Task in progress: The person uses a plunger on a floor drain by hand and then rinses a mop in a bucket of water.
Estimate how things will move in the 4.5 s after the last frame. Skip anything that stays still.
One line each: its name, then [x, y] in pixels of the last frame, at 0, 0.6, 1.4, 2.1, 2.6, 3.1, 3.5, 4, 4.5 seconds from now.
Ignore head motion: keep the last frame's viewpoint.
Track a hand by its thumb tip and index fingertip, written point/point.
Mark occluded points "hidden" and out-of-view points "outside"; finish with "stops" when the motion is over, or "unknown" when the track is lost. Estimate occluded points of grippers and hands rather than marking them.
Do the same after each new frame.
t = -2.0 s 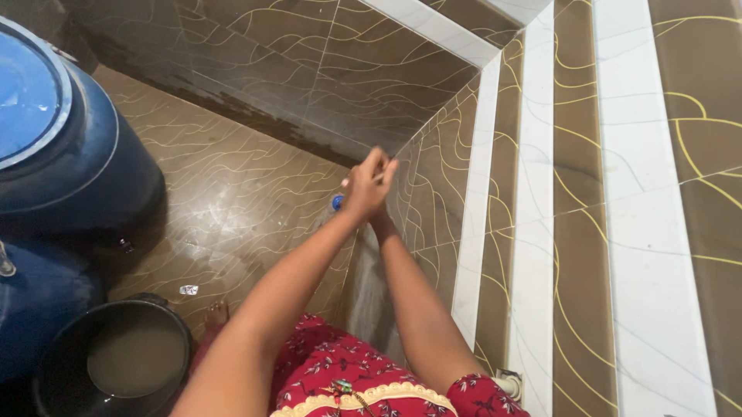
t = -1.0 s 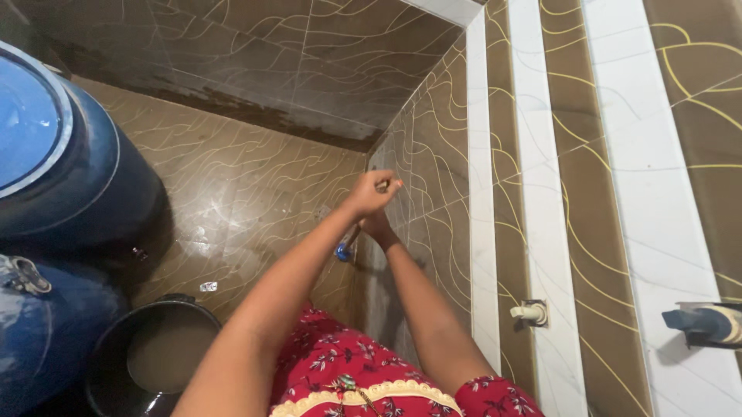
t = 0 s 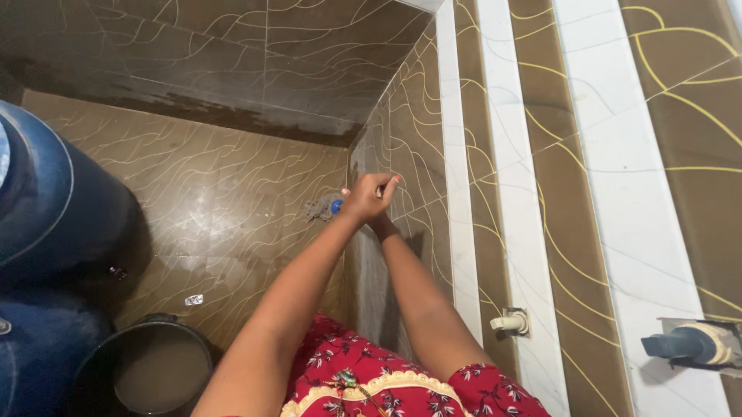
wooden-handled mop with blue head fitting: [358, 199] [368, 222] [353, 206] [350, 217] [336, 225] [296, 220] [295, 239] [311, 257] [303, 275]
left hand: [397, 179]/[389, 187] [411, 202]/[400, 208] [395, 173]/[370, 190] [394, 203]/[383, 209] [378, 198]/[353, 192] [358, 223]/[341, 223] [350, 247]/[337, 246] [345, 245]/[320, 251] [331, 238]/[310, 250]
right hand: [352, 188]/[364, 174] [350, 214]/[359, 196] [337, 184]/[343, 176] [334, 205]/[347, 190] [330, 197]/[331, 181] [312, 203]/[306, 187] [314, 220]/[298, 211] [293, 247]/[288, 227] [282, 252]/[280, 226]

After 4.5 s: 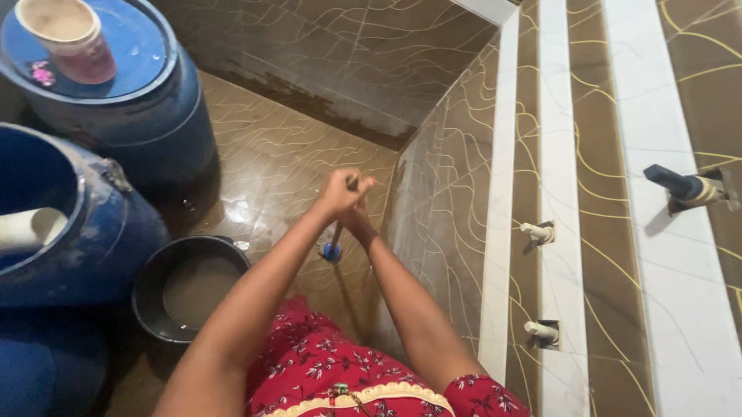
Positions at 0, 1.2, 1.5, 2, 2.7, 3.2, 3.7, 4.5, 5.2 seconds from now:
wooden-handled mop with blue head fitting: [341, 220] [293, 190] [287, 196] [256, 146] [234, 174] [233, 182] [216, 154] [215, 172] [234, 168]
left hand: [376, 186]/[356, 193] [326, 172]/[316, 178] [321, 174]/[305, 180] [292, 130]/[282, 135] [271, 169]/[265, 174] [266, 164]/[251, 170] [250, 161]/[251, 162] [250, 173]/[250, 174] [283, 138]/[269, 139]
right hand: [326, 202]/[330, 182] [293, 171]/[284, 167] [278, 184]/[281, 170] [251, 142]/[254, 133] [237, 162]/[228, 153] [225, 173]/[225, 163] [225, 131]/[202, 115] [223, 148]/[208, 146] [236, 148]/[231, 132]

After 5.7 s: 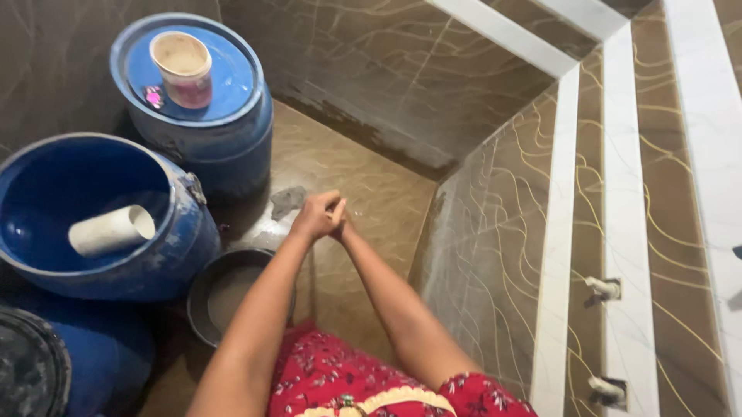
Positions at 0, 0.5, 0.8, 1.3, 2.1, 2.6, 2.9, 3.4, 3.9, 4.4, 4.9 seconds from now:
wooden-handled mop with blue head fitting: [318, 220] [339, 219] [338, 226] [344, 206] [368, 209] [376, 220] [364, 191] [347, 213] [369, 228] [373, 209] [343, 202]
left hand: [345, 200]/[337, 203] [372, 194]/[362, 192] [379, 168]/[366, 175] [368, 161]/[357, 177] [402, 173]/[392, 183] [406, 153]/[391, 166] [400, 157]/[384, 152] [363, 170]/[361, 181] [389, 181]/[387, 195] [373, 208]/[362, 179] [353, 206]/[345, 187]
right hand: [312, 212]/[312, 200] [330, 208]/[330, 201] [331, 194]/[334, 181] [342, 179]/[339, 175] [352, 201]/[362, 197] [356, 187]/[360, 181] [350, 174]/[351, 175] [325, 207]/[333, 203] [349, 216]/[355, 200] [359, 177]/[366, 187] [322, 22]/[349, 99]

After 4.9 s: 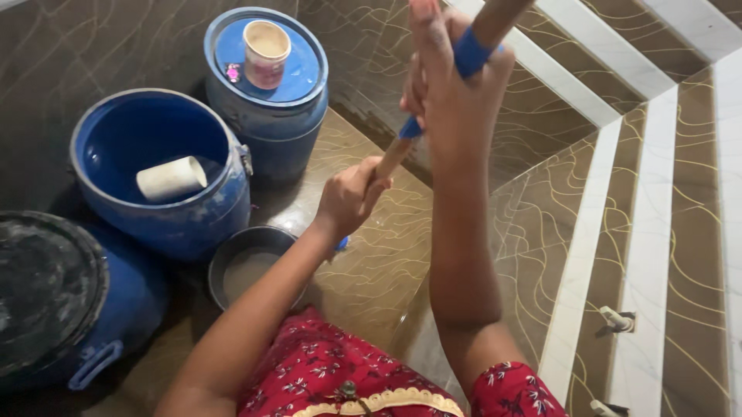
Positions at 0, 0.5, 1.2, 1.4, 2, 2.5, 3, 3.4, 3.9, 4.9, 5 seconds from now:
wooden-handled mop with blue head fitting: [388, 164] [307, 168] [283, 195] [285, 236] [273, 215] [283, 241] [264, 194] [265, 193] [267, 222] [269, 245] [266, 230]
left hand: [389, 181]/[384, 166] [310, 191]/[300, 188] [290, 191]/[280, 169] [296, 230]/[292, 219] [285, 202]/[272, 193] [294, 229]/[286, 224] [279, 163]/[261, 158] [279, 170]/[264, 167] [276, 204]/[265, 205] [276, 228]/[269, 227] [276, 210]/[265, 208]
right hand: [418, 15]/[419, 72] [317, 113]/[322, 114] [269, 216]/[274, 201] [278, 243]/[282, 229] [279, 216]/[278, 214] [277, 246]/[280, 236] [272, 193]/[269, 178] [263, 194]/[264, 186] [264, 223]/[265, 214] [267, 243]/[270, 233] [265, 227]/[265, 218]

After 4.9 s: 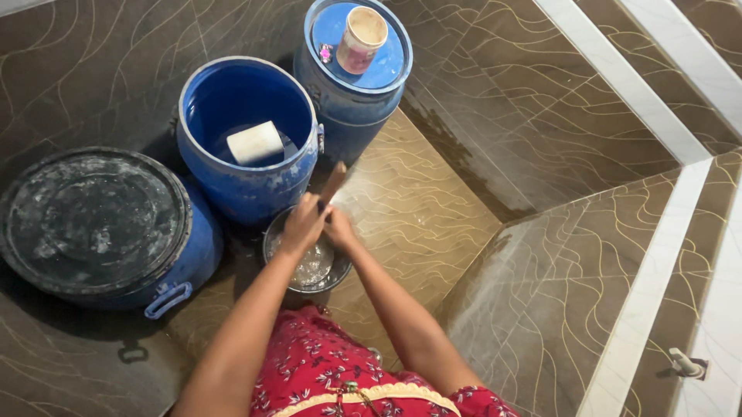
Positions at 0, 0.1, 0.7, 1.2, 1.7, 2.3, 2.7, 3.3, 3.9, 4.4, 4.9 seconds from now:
wooden-handled mop with blue head fitting: [318, 220] [321, 206] [331, 204] [322, 207] [358, 172] [318, 215] [354, 180] [309, 223] [319, 243] [329, 220] [313, 239]
left hand: [330, 206]/[323, 203] [338, 190]/[327, 185] [352, 185]/[341, 178] [342, 186]/[331, 182] [410, 140]/[381, 129] [334, 197]/[326, 193] [398, 148]/[373, 139] [323, 207]/[314, 204] [333, 239]/[326, 231] [352, 206]/[332, 205] [327, 233]/[321, 225]
right hand: [315, 218]/[318, 209] [320, 203]/[321, 195] [327, 193]/[329, 188] [321, 198]/[325, 183] [364, 139]/[355, 131] [317, 205]/[318, 194] [359, 146]/[350, 137] [307, 219]/[308, 211] [311, 240]/[314, 237] [326, 212]/[327, 209] [311, 238]/[317, 228]

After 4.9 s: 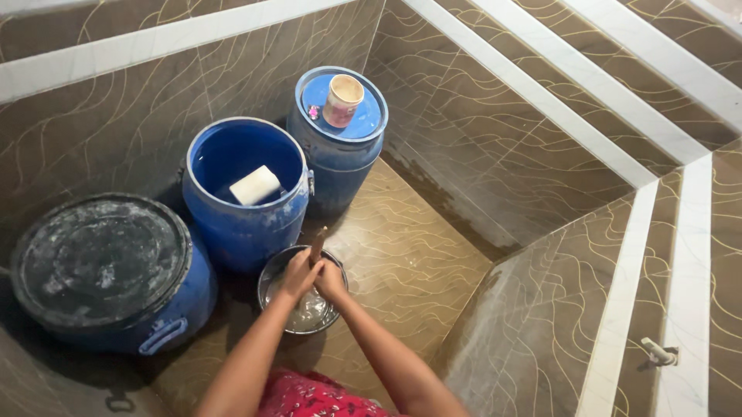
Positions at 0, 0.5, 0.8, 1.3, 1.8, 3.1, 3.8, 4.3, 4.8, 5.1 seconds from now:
wooden-handled mop with blue head fitting: [311, 271] [321, 244] [362, 256] [413, 320] [435, 336] [386, 350] [367, 353] [373, 350] stops
left hand: [323, 262]/[317, 256] [345, 208]/[333, 204] [387, 227]/[379, 212] [337, 292]/[332, 289] [359, 300]/[358, 307] [332, 280]/[334, 289] [351, 282]/[356, 286] [325, 253]/[353, 271] [347, 252]/[362, 258] [341, 253]/[359, 254]
right hand: [309, 271]/[314, 262] [289, 293]/[288, 278] [303, 282]/[313, 277] [344, 298]/[357, 304] [352, 291]/[366, 300] [358, 300]/[356, 313] [356, 251]/[342, 279] [352, 249]/[344, 260] [379, 241]/[373, 246] [363, 255]/[333, 253]

